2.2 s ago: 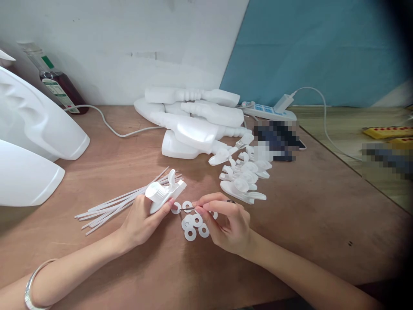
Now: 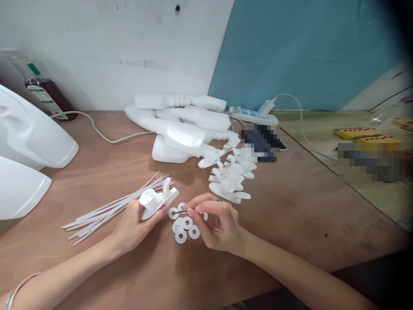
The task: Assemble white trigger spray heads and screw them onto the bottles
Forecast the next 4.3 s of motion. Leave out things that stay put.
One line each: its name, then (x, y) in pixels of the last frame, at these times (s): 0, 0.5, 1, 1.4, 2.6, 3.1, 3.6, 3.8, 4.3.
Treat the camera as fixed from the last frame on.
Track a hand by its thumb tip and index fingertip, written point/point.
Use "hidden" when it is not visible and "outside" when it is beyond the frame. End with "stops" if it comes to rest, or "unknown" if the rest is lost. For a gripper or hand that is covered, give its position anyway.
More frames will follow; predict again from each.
clear-handled screwdriver: (188, 211) (197, 270) (190, 271) (188, 270) (165, 286) (162, 276) stops
white trigger spray head: (158, 200) (191, 182) (207, 174) (208, 178) stops
white plastic bottle: (19, 188) (19, 188) (19, 188) (19, 188) outside (146, 188) (154, 183) (166, 191) (172, 189)
left hand: (165, 205)/(162, 211) (191, 189)/(183, 189) (210, 183)/(195, 178) (212, 192)/(195, 183) unknown
right hand: (198, 214)/(198, 215) (197, 295)/(201, 307) (193, 293)/(197, 308) (190, 290)/(198, 305) outside (185, 285)/(176, 287) (189, 244)/(205, 187) (184, 258)/(197, 209) (183, 239)/(201, 209)

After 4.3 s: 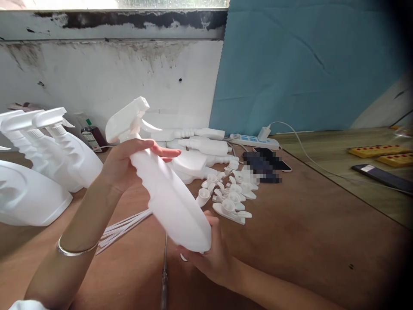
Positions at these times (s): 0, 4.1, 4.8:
white plastic bottle: (176, 202) (147, 172) (149, 175)
white trigger spray head: (128, 121) hidden (190, 229)
right hand: (183, 245)/(197, 219) (141, 190)/(131, 187) (182, 239)/(178, 224)

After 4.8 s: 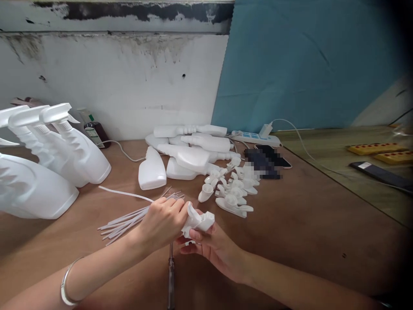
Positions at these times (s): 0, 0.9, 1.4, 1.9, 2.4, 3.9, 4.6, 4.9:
white trigger spray head: (197, 221) (198, 224) (195, 222) (194, 223) (194, 225) (207, 216) (205, 219) (204, 224)
thin white dip tube: (127, 195) (179, 231) (178, 228) (177, 225) (176, 223) (171, 219) hidden hidden
bunch of thin white tubes: (129, 220) (129, 220) (129, 220) (129, 220) (129, 220) (148, 206) stops
left hand: (183, 212)/(185, 210) (177, 232)/(186, 219) (177, 230)/(182, 219) (175, 231)/(179, 223) (169, 233)/(181, 227) (164, 217)/(161, 193) (157, 208)/(161, 203) (155, 206)/(159, 202)
right hand: (191, 230)/(185, 217) (182, 241)/(188, 225) (183, 240)/(185, 223) (183, 240)/(186, 213) (182, 243)/(185, 216) (198, 232)/(198, 210) (211, 206)/(199, 215) (205, 208)/(197, 214)

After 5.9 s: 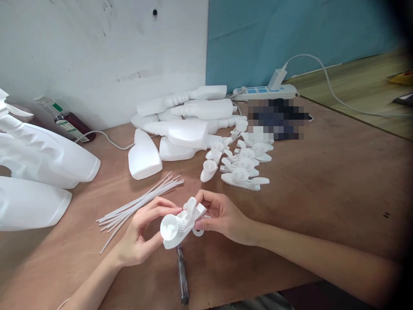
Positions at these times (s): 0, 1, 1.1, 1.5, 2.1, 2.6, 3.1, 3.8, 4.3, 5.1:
clear-handled screwdriver: (181, 265) (179, 248) (180, 250) (200, 276) (208, 250) (203, 217) (201, 215) (201, 215) (201, 212) (200, 202)
white trigger spray head: (181, 223) (154, 208) (153, 213) (149, 215) (161, 222) (162, 223) (162, 223) (160, 217) (159, 216) (157, 214)
left hand: (169, 229)/(181, 212) (149, 196)/(158, 201) (150, 197)/(161, 203) (154, 197)/(163, 206) (165, 200)/(172, 210) (166, 202)/(173, 204) (167, 202)/(174, 204) (165, 197)/(170, 199) (163, 196)/(168, 196) (163, 195)/(162, 196)
right hand: (194, 230)/(195, 215) (184, 295)/(179, 292) (185, 300)/(179, 297) outside (214, 266)/(237, 284) (214, 220)/(216, 210) (215, 219)/(214, 211) (213, 219)/(214, 218) (202, 222)/(214, 213) (201, 200)/(218, 200)

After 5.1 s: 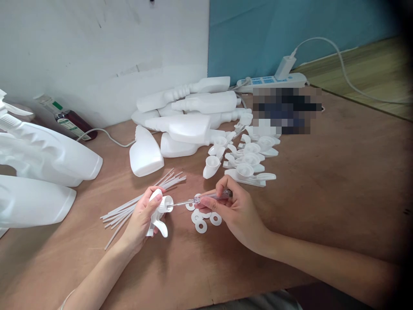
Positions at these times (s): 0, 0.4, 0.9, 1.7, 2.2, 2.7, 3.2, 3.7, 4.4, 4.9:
clear-handled screwdriver: (203, 199) (203, 197) (203, 196) (204, 196) (200, 194) (198, 196) (200, 194) (214, 189) (206, 210) (211, 231)
white ring gasket: hidden hidden hidden (164, 202) (164, 206) (167, 207) (170, 206) (190, 196) (182, 212) (185, 218)
left hand: (165, 192)/(164, 193) (162, 192)/(163, 192) (162, 191)/(161, 193) (161, 193)/(166, 198) (160, 196)/(169, 200) (164, 196)/(169, 199) (165, 196)/(169, 198) (164, 200)/(169, 198) (160, 199)/(166, 196) (150, 199)/(158, 189)
right hand: (204, 197)/(221, 197) (205, 195)/(222, 195) (205, 195)/(222, 197) (207, 196)/(224, 197) (206, 189)/(220, 188) (205, 190)/(219, 189) (206, 188)/(219, 188) (221, 181)/(242, 184) (211, 209)/(221, 217) (216, 238)/(229, 252)

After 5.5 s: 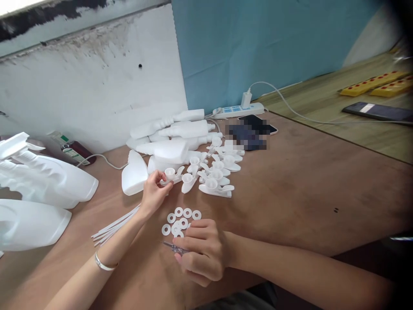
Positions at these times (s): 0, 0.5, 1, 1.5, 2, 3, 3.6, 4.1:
clear-handled screwdriver: (179, 250) (176, 250) (158, 257) (157, 256) (161, 259) (157, 259) stops
white bottle with trigger sprayer: (32, 225) (32, 225) (32, 225) (18, 220) (53, 217) (127, 212) (123, 210) (130, 209)
left hand: (172, 183)/(164, 183) (158, 187)/(158, 186) unknown
right hand: (182, 256)/(188, 263) (181, 257)/(185, 262) (173, 276)/(176, 280) (173, 284)/(179, 281) (165, 300)/(167, 273) (166, 227)/(173, 216) (171, 230)/(161, 227) (172, 232)/(175, 234)

